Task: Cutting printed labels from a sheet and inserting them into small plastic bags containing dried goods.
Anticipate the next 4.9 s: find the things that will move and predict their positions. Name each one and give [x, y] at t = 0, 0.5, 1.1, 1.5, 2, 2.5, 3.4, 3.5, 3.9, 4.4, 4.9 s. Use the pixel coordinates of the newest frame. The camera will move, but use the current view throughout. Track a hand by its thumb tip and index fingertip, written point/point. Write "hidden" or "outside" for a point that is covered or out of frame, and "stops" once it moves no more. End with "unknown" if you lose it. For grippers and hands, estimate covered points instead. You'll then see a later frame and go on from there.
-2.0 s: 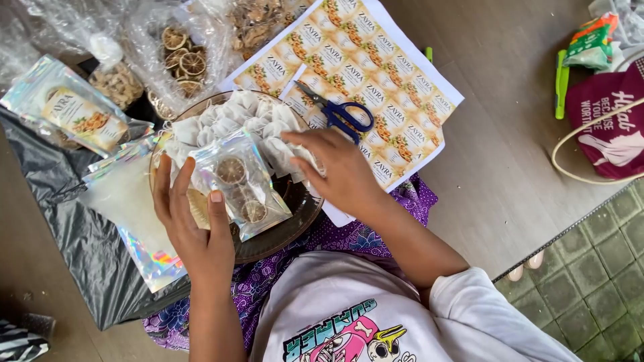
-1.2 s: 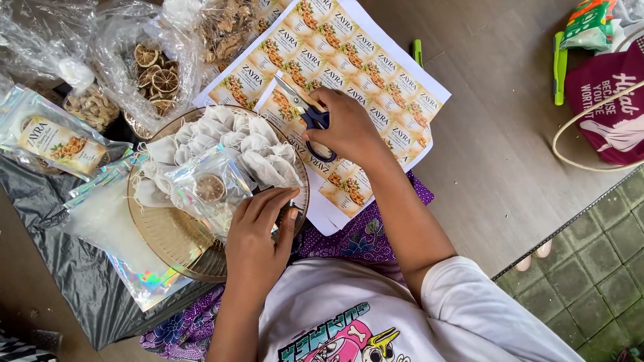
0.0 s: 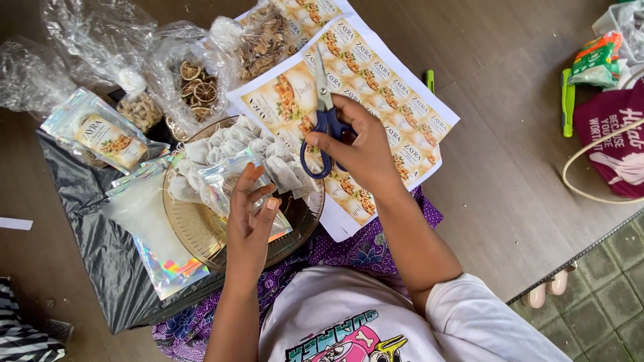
blue-handled scissors: [325, 116] [232, 173] [213, 183] [223, 173] [263, 150] [264, 139] [252, 206] [250, 210] [245, 215] stops
short strip of printed labels: [287, 106] [194, 198] [147, 193] [157, 189] [164, 180] [198, 190] [135, 125] [131, 127] [170, 133] [177, 135] [176, 137]
left hand: [271, 197]/[253, 165] [226, 219]/[220, 196] [214, 206]/[183, 186] [217, 203]/[183, 181] [178, 198]/[156, 175] [190, 205]/[175, 173] [169, 179]/[156, 167] [166, 178]/[153, 168] [176, 183]/[169, 177] [191, 186]/[177, 180] [195, 191]/[178, 181]
right hand: [309, 137]/[319, 103] [228, 193]/[228, 152] [214, 209]/[203, 171] [226, 208]/[222, 153] [251, 192]/[250, 153] [247, 162]/[254, 139] [235, 228]/[240, 191] [238, 234]/[241, 201] [239, 245]/[239, 203] [243, 245]/[239, 211] [246, 247]/[242, 214]

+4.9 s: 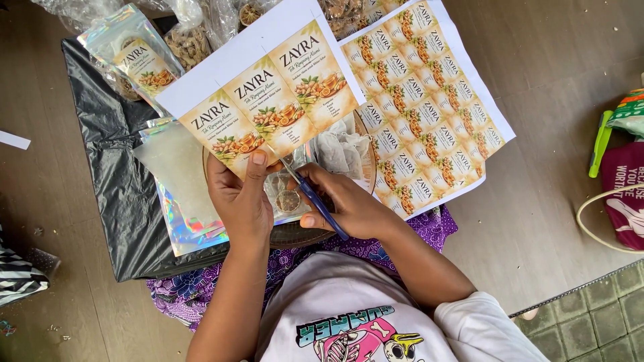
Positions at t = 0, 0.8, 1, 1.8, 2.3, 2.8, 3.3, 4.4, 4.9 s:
blue-handled scissors: [305, 188] [307, 184] [309, 181] [309, 176] [312, 178] stops
short strip of printed labels: [264, 88] [266, 93] [269, 88] [281, 98] [283, 88] [284, 94] [292, 96] [294, 93] [290, 90]
left hand: [258, 151]/[239, 136] [248, 154]/[244, 135] [246, 156]/[246, 134] [257, 141]/[252, 119] [258, 143]/[254, 121] [260, 146]/[256, 125] [268, 151]/[263, 129] [277, 169]/[265, 136] [275, 171]/[261, 135]
right hand: [300, 221]/[295, 186] [302, 208]/[299, 186] [304, 204]/[301, 188] [303, 195]/[302, 178] [308, 195]/[303, 183] [310, 195]/[306, 189] [311, 195]/[307, 185] stops

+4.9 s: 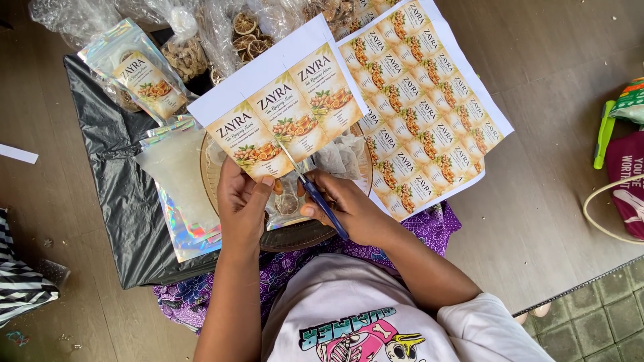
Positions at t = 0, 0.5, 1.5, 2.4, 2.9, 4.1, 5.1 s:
short strip of printed labels: [279, 101] [286, 107] [289, 108] [285, 105] [294, 108] [298, 110] [302, 113]
left hand: [268, 180]/[252, 146] [266, 181]/[252, 149] [266, 174]/[263, 155] [251, 166]/[217, 129] [261, 168]/[227, 129] [266, 172]/[231, 131] [266, 175]/[233, 135]

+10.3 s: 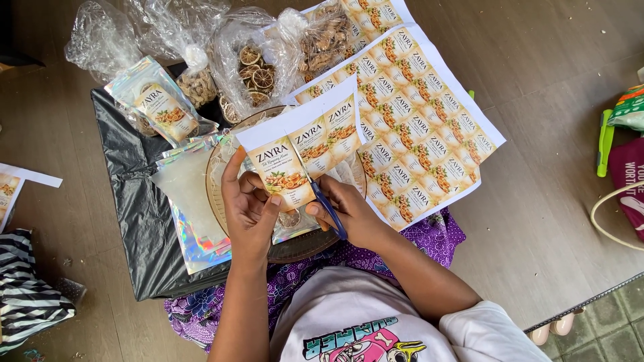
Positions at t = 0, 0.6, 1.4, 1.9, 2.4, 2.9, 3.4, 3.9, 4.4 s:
short strip of printed labels: [304, 140] [305, 143] [308, 146] stops
left hand: [276, 196]/[237, 153] [277, 197]/[240, 152] [280, 199]/[244, 153] [280, 200]/[245, 154] [280, 200]/[248, 155] [281, 199]/[248, 155] [283, 201]/[250, 155] [285, 201]/[253, 156] [286, 203]/[255, 158]
right hand: [311, 204]/[309, 203] [311, 204]/[311, 203] [311, 201]/[311, 203] [310, 202]/[312, 204] [312, 201]/[311, 200] [312, 201]/[311, 201] [312, 200]/[312, 200] [314, 197]/[309, 189] [312, 197]/[305, 186]

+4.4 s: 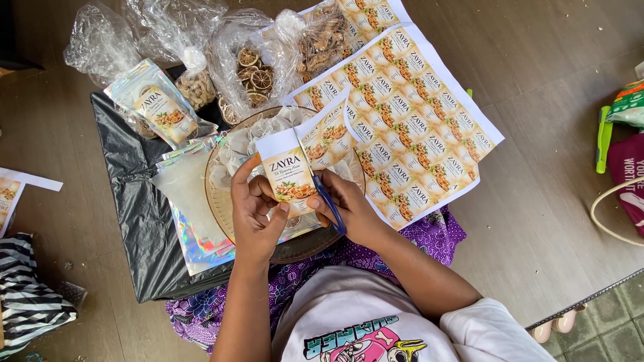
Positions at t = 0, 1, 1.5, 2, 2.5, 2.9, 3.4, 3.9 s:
blue-handled scissors: [317, 182] [315, 180] [315, 181] [316, 180] [321, 185] [348, 147] [361, 118] [361, 104]
short strip of printed labels: [310, 149] [311, 146] [325, 131] [366, 86] stops
single printed label: hidden hidden [282, 173] [285, 175] [256, 165] [251, 167] stops
left hand: [285, 203]/[254, 159] [281, 203]/[252, 158] [280, 202]/[251, 156] [279, 203]/[250, 156] [263, 194]/[218, 155] [258, 197]/[212, 158] [252, 200]/[211, 160] [251, 197]/[211, 157]
right hand: [311, 197]/[304, 186] [312, 195]/[307, 188] [312, 196]/[307, 191] [312, 196]/[308, 194] [311, 204]/[304, 186] [346, 169]/[356, 135] [353, 135]/[376, 113] [354, 120]/[374, 100]

